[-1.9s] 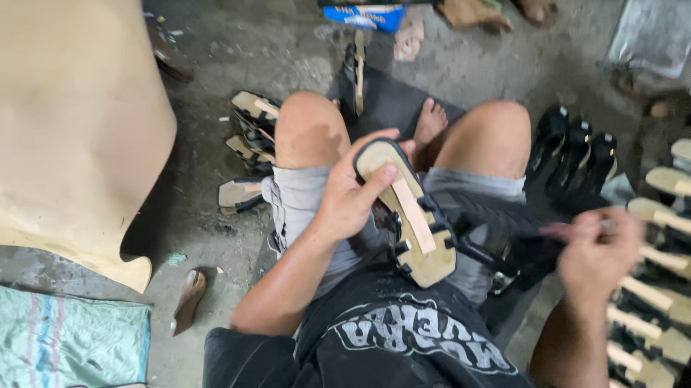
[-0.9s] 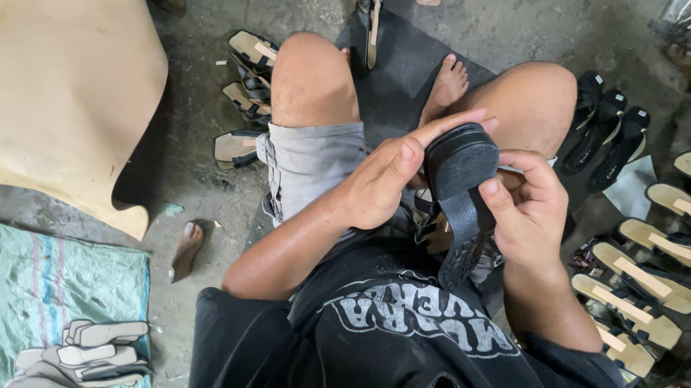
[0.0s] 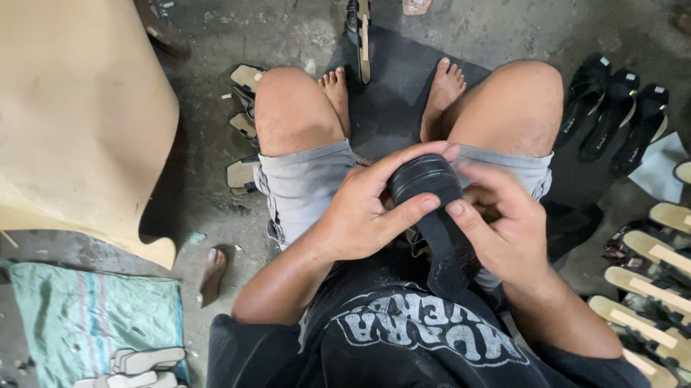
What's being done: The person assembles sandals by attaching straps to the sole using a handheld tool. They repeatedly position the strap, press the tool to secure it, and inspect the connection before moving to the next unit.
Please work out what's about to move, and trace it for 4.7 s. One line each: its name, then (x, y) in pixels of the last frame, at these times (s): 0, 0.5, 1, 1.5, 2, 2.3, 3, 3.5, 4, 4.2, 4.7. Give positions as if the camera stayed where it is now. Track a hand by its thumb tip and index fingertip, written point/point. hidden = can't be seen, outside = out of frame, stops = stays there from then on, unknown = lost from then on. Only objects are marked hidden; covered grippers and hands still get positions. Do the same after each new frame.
black strappy sandal upper with tan underside: (416, 232) (455, 189) (470, 174) (463, 168) (463, 152) (459, 158) (466, 137) (448, 158) (431, 177) (424, 185) (463, 177)
black rubber outsole: (441, 226) (433, 215) (495, 197) (485, 193) (480, 180) (459, 188) (442, 179) (433, 170) (439, 155) (449, 165) (459, 156)
left hand: (436, 200)/(444, 141) (386, 173)/(389, 132) (420, 254)/(421, 208) (444, 227)/(429, 224) (443, 209)/(427, 166) (443, 184)/(443, 160) (445, 151)/(446, 131) (437, 121)/(431, 113) (389, 104)/(388, 81) (369, 122)/(366, 106) (482, 180)/(493, 161)
right hand: (453, 206)/(461, 172) (457, 253)/(460, 220) (523, 185)/(526, 158) (510, 185)/(523, 166) (510, 161)/(526, 149) (482, 172)/(497, 158) (487, 156)/(501, 143) (478, 133)/(484, 124) (502, 198)/(503, 155) (488, 209)/(505, 177) (482, 180)/(495, 168)

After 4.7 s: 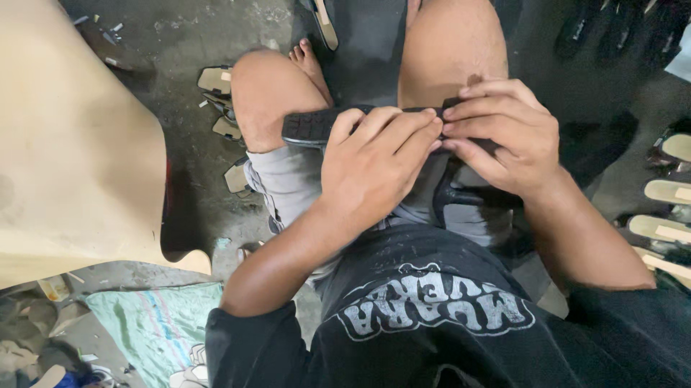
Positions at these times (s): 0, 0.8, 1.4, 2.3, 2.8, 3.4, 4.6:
black strappy sandal upper with tan underside: (416, 145) (418, 130) (413, 122) (446, 182) (437, 155) (414, 134) (415, 140)
black rubber outsole: (405, 124) (414, 115) (413, 112) (447, 128) (437, 117) (417, 113) (418, 113)
left hand: (432, 147)/(437, 122) (438, 133)/(442, 114) (427, 129)/(427, 115) (421, 220)/(394, 174) (404, 214)/(371, 178) (408, 164)/(375, 136) (401, 169)/(371, 149)
right hand: (444, 140)/(451, 124) (469, 136)/(471, 106) (496, 129)/(479, 102) (444, 221)/(436, 175) (415, 206)/(394, 168) (408, 149)/(406, 137) (413, 149)/(414, 138)

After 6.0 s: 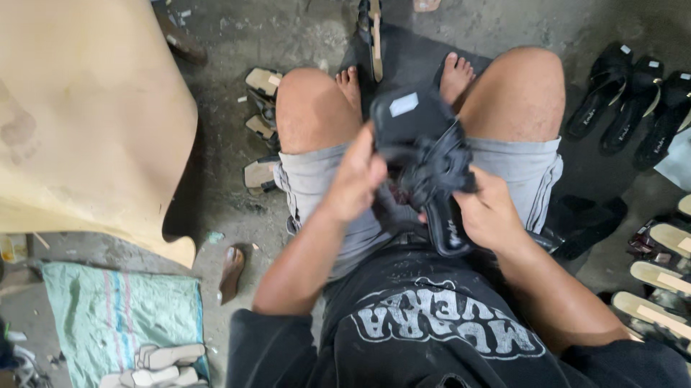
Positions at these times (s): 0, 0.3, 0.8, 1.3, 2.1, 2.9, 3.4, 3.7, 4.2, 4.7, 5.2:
black strappy sandal upper with tan underside: (429, 167) (419, 189) (405, 187) (418, 186) (414, 187) (423, 191) (426, 193) (434, 192) (441, 193) (447, 186) (451, 187)
black rubber outsole: hidden hidden (423, 202) (435, 191) (430, 194) (441, 197) (443, 195) (452, 194) (460, 193) (465, 187) (470, 184)
black-handled hammer: (540, 241) (540, 241) (481, 206) (520, 221) (494, 213) (514, 201) (517, 203) (540, 197) (561, 192) (564, 193) (582, 197)
left hand: (400, 173)/(406, 116) (405, 149)/(413, 131) (417, 199)/(391, 100) (425, 238)/(422, 136) (422, 229)/(419, 146) (437, 219)/(437, 140) (437, 214)/(428, 129) (445, 222)/(443, 133) (451, 212)/(448, 137) (459, 217)/(463, 144) (463, 196)/(467, 146)
right hand: (450, 184)/(434, 184) (438, 198)/(427, 203) (466, 239)/(451, 196) (487, 239)/(486, 216) (455, 236)/(456, 223) (467, 230)/(462, 215) (468, 225)/(469, 209) (483, 229)/(477, 214) (489, 225)/(487, 207) (493, 224)/(494, 207) (496, 213)/(501, 198)

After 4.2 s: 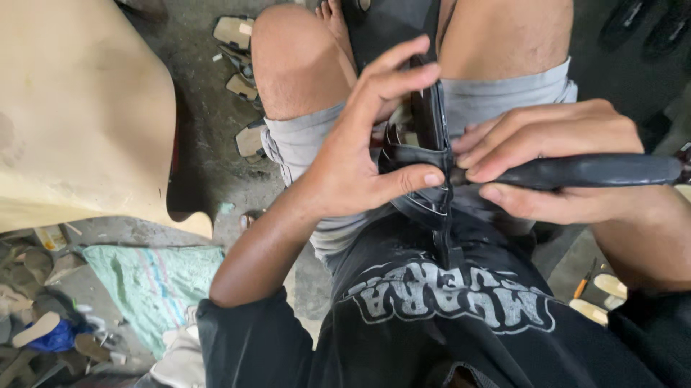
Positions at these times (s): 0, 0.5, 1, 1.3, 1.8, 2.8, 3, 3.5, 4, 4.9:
black strappy sandal upper with tan underside: (421, 162) (426, 154) (433, 153) (432, 158) (435, 178) (411, 198) (414, 200) (395, 192) (399, 177) (406, 146)
black rubber outsole: (445, 160) (449, 151) (456, 147) (457, 152) (460, 171) (421, 205) (425, 206) (404, 187) (407, 173) (418, 138)
black-handled hammer: (556, 172) (552, 174) (562, 179) (574, 188) (585, 152) (495, 210) (495, 213) (501, 231) (492, 218) (503, 233)
left hand: (437, 183)/(422, 89) (445, 189)/(441, 97) (449, 162)/(448, 97) (451, 165)/(453, 109) (455, 156)/(462, 125) (418, 224)/(437, 172) (421, 227)/(440, 179) (417, 250)/(417, 160) (412, 237)/(414, 168) (426, 197)/(383, 89)
right hand: (484, 192)/(481, 172) (491, 190)/(489, 170) (490, 180)/(494, 161) (501, 181)/(503, 162) (508, 174)/(504, 149) (452, 222)/(450, 210) (451, 227)/(449, 217) (458, 249)/(449, 239) (453, 239)/(443, 228) (452, 244)/(464, 200)

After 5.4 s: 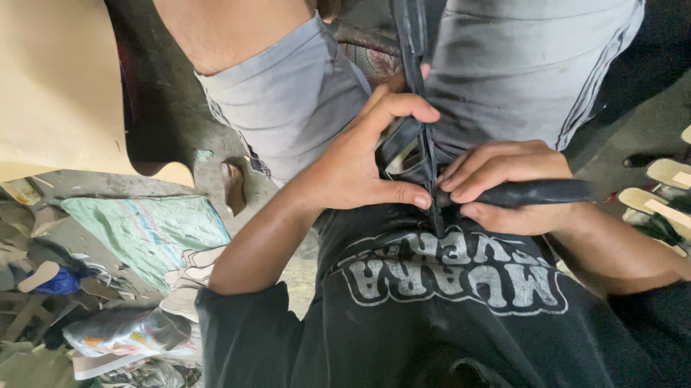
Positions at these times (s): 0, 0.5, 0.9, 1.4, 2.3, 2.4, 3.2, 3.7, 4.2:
black strappy sandal upper with tan underside: (410, 129) (411, 124) (411, 141) (420, 154) (414, 156) (413, 153) (441, 39) (486, 53) (491, 51)
black rubber outsole: (425, 119) (425, 113) (427, 127) (450, 139) (439, 142) (438, 139) hidden hidden hidden
black-handled hammer: (513, 194) (519, 190) (526, 187) (532, 195) (528, 160) (529, 159) (511, 168) (502, 172) (502, 172)
left hand: (428, 204)/(427, 119) (429, 200)/(433, 129) (398, 168)/(388, 69) (432, 203)/(441, 124) (417, 163)/(405, 61) (417, 162)/(406, 56) (513, 141)/(678, 145) (415, 46)/(421, 9) (435, 40)/(440, 5)
right hand: (461, 210)/(460, 196) (461, 205)/(460, 191) (481, 202)/(479, 188) (479, 223)/(475, 209) (472, 174)/(474, 158) (469, 171)/(472, 155) (583, 139)/(580, 71) (584, 95)/(556, 75) (596, 107)/(559, 92)

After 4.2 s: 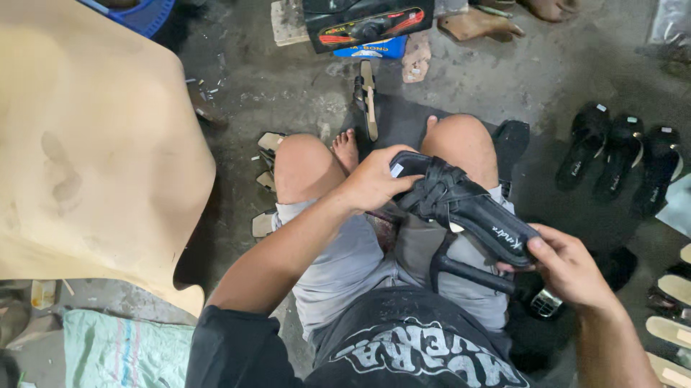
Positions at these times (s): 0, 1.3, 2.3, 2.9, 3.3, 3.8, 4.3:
black strappy sandal upper with tan underside: (462, 205) (554, 125) (554, 125) (554, 125) (554, 125) hidden hidden
black rubber outsole: hidden outside outside outside (214, 22) (265, 3) (346, 14)
black rubber outsole: (510, 149) (509, 156) (517, 137) outside (341, 16) (342, 1) (342, 1)
left hand: (421, 181)/(424, 166) (404, 141)/(398, 124) (339, 34)/outside (323, 5)/outside (212, 18)/(205, 9) (248, 6)/outside outside
right hand: (528, 240)/(506, 231) (496, 180)/(495, 187) (521, 166)/(530, 162) (585, 7)/outside (423, 15)/outside outside (384, 30)/outside

